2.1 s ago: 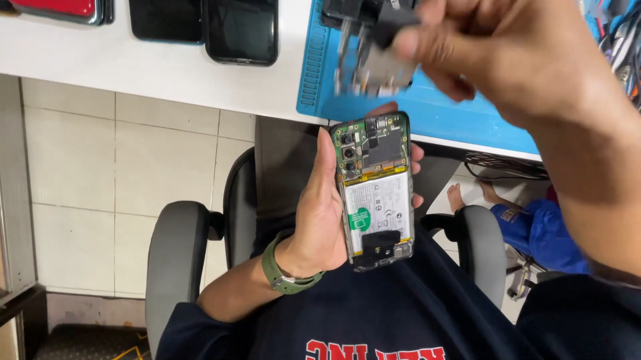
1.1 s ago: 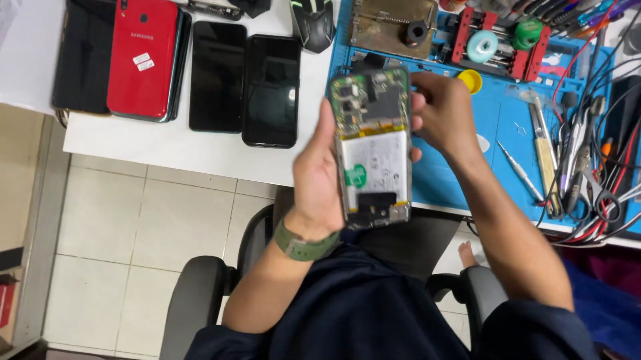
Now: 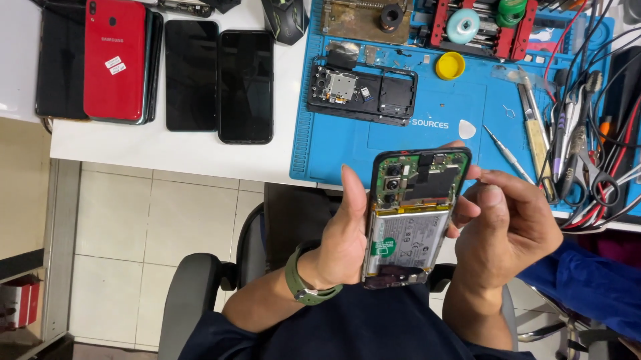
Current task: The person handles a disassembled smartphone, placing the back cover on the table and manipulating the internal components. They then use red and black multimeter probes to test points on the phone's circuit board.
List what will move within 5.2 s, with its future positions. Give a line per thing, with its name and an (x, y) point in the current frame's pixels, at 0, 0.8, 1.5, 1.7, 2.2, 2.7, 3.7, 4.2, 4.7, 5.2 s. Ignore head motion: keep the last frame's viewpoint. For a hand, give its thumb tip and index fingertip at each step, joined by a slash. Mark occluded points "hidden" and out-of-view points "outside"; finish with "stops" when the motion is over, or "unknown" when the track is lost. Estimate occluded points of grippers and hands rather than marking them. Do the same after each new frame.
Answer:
opened smartphone with exposed battery and board: (413, 217) (410, 215) (421, 213) (418, 209) (419, 208) (418, 206) (419, 167) (416, 182) (377, 176) (380, 168)
left hand: (346, 177)/(446, 201) (350, 309)/(415, 133) (436, 263)/(404, 108) (438, 260)/(405, 106) (441, 257)/(408, 105) (445, 255)/(408, 104) (432, 210)/(438, 164) (414, 218)/(429, 173) (375, 202)/(364, 178) (371, 173)/(387, 167)
right hand: (492, 187)/(482, 176) (489, 220)/(491, 192) (426, 218)/(397, 184) (426, 216)/(398, 181) (428, 213)/(397, 181) (424, 214)/(395, 181) (433, 202)/(468, 168) (468, 182)/(464, 138) (518, 144)/(520, 123) (557, 40)/(607, 3)

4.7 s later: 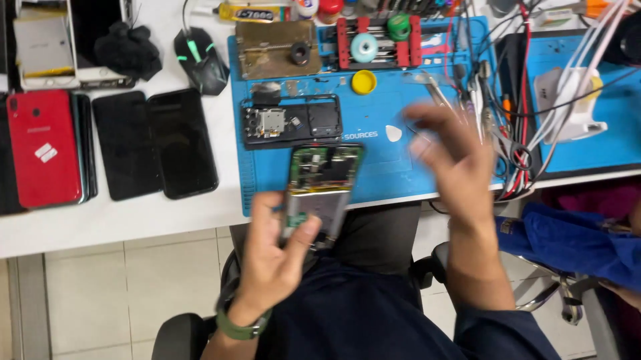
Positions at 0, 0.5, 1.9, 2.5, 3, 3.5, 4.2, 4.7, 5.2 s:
opened smartphone with exposed battery and board: (319, 196) (324, 188) (319, 172) (322, 174) (329, 178) (337, 183) (326, 181) stops
red multimeter probe: hidden hidden hidden hidden hidden (556, 114) (593, 149) (538, 226) (479, 307)
left hand: (313, 222)/(301, 203) (311, 195)/(322, 187) (323, 187)/(310, 184) (320, 186)/(312, 173) (329, 184)/(323, 157) (340, 186)/(333, 167) (495, 205)/(482, 132) (477, 200)/(467, 122) (491, 293)/(477, 299)
right hand: (416, 143)/(415, 124) (438, 46)/(462, 11) (348, 166)/(367, 134) (397, 92)/(416, 68) outside (584, 88)/(572, 110) (574, 139)/(584, 163) (527, 172)/(538, 155) (591, 176)/(584, 145)

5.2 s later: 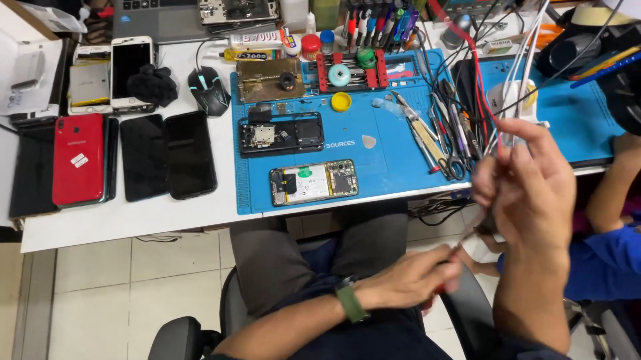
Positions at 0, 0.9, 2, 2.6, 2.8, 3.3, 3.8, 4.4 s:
red multimeter probe: (446, 275) (238, 222) (228, 217) (224, 215) (231, 213) (227, 210) (214, 225) (222, 213)
black multimeter probe: (456, 255) (243, 224) (220, 218) (214, 216) (222, 216) (233, 225) (207, 230) (217, 219)
slim silver screwdriver with red cap: (423, 148) (423, 148) (392, 146) (400, 119) hidden hidden hidden hidden
yellowish utility knife: (422, 132) (422, 132) (422, 132) hidden hidden hidden (430, 154) hidden
left hand: (458, 265)/(450, 277) (195, 191)/(206, 184) (197, 195)/(209, 183) (190, 199)/(208, 187) (201, 195)/(219, 183) (211, 200)/(214, 173) (199, 215)/(204, 192) (204, 203)/(211, 184)
right hand: (510, 143)/(505, 123) (456, 123)/(463, 118) (421, 102)/(425, 107) (409, 140)/(411, 139) (422, 131)/(427, 131) (404, 114)/(406, 114) (411, 110)/(409, 107) (406, 122)/(406, 105)

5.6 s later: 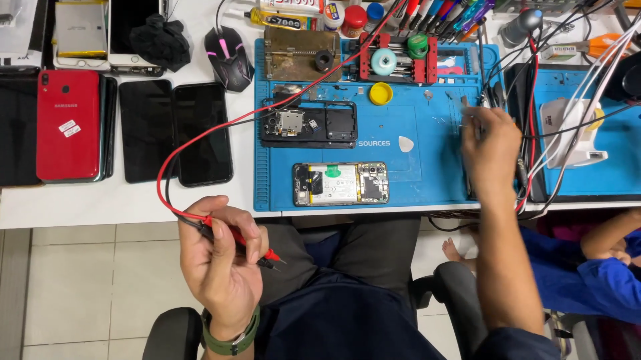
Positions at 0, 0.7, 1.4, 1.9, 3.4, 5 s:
red multimeter probe: (243, 240) (253, 245) (259, 245) (262, 245) (367, 168) (361, 198)
black multimeter probe: (238, 250) (250, 254) (255, 254) (259, 256) (359, 184) (437, 279)
clear plastic strip: hidden (429, 114) (423, 113) (461, 114) (455, 135) (455, 135)
left hand: (220, 226)/(227, 203) (227, 232)/(233, 207) (231, 230)/(239, 209) (231, 232)/(233, 209) (317, 120)/(337, 116) (446, 314)/(453, 183)
right hand: (468, 120)/(463, 111) (438, 118)/(435, 109) (444, 111)/(444, 111) (454, 123)/(478, 86) (426, 226)/(412, 186) (384, 324)/(379, 280)

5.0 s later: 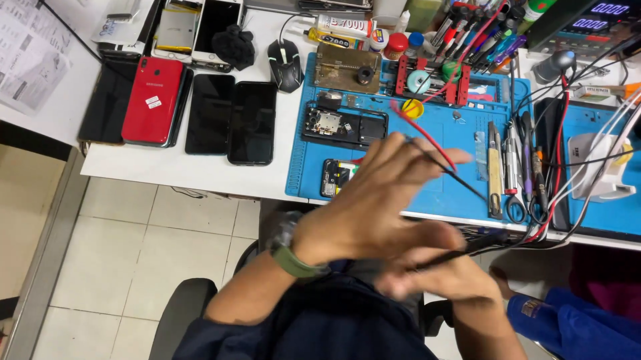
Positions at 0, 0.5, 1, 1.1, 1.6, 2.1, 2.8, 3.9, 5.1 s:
opened smartphone with exposed battery and board: (346, 179) (346, 179) (346, 179) (346, 179) (346, 179) (346, 179) (346, 179) (376, 191) (374, 190)
red multimeter probe: (386, 160) (320, 300) (303, 278) (305, 263) (355, 203) (369, 193) (373, 198) (342, 195) (365, 214)
black multimeter probe: (446, 258) hidden hidden hidden (439, 231) (434, 213) (446, 202) (418, 232) (478, 228)
left hand: (446, 253)/(466, 161) (331, 304)/(333, 316) (322, 276)/(332, 272) (327, 256)/(340, 240) (378, 186)/(380, 181) (392, 180)/(391, 171) (394, 180)/(395, 175) (368, 176)/(364, 156) (398, 198)/(394, 195)

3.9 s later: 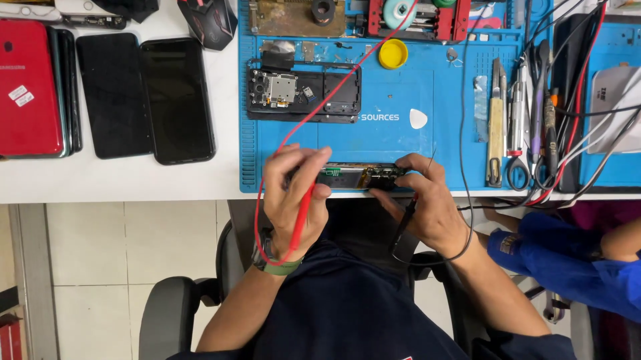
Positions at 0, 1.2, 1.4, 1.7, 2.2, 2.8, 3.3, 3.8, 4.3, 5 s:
opened smartphone with exposed battery and board: (351, 177) (347, 180) (347, 180) (348, 182) (349, 190) (351, 192) (345, 190) (349, 196) (346, 192) (343, 191)
red multimeter probe: (302, 213) (337, 224) (337, 226) (336, 232) (335, 237) (335, 242) (334, 247) (336, 239) (335, 239) (344, 243)
black multimeter probe: (404, 224) (475, 241) (514, 245) (527, 198) (470, 198) (467, 205) (467, 226) (441, 226) (444, 221) (452, 232)
left hand: (334, 184)/(327, 152) (376, 199)/(371, 195) (379, 195)/(370, 196) (378, 198)/(369, 198) (370, 209)/(368, 203) (371, 210)/(369, 205) (360, 215)/(368, 211) (362, 213)/(367, 202) (362, 209)/(367, 199) (363, 212)/(371, 208)
right hand: (377, 191)/(399, 178) (473, 179)/(476, 150) (496, 180)/(505, 147) (419, 168)/(416, 163) (375, 184)/(375, 186) (372, 189)/(370, 190) (383, 212)/(377, 206) (385, 225)/(384, 208) (383, 216)/(379, 202) (379, 215)/(376, 202)

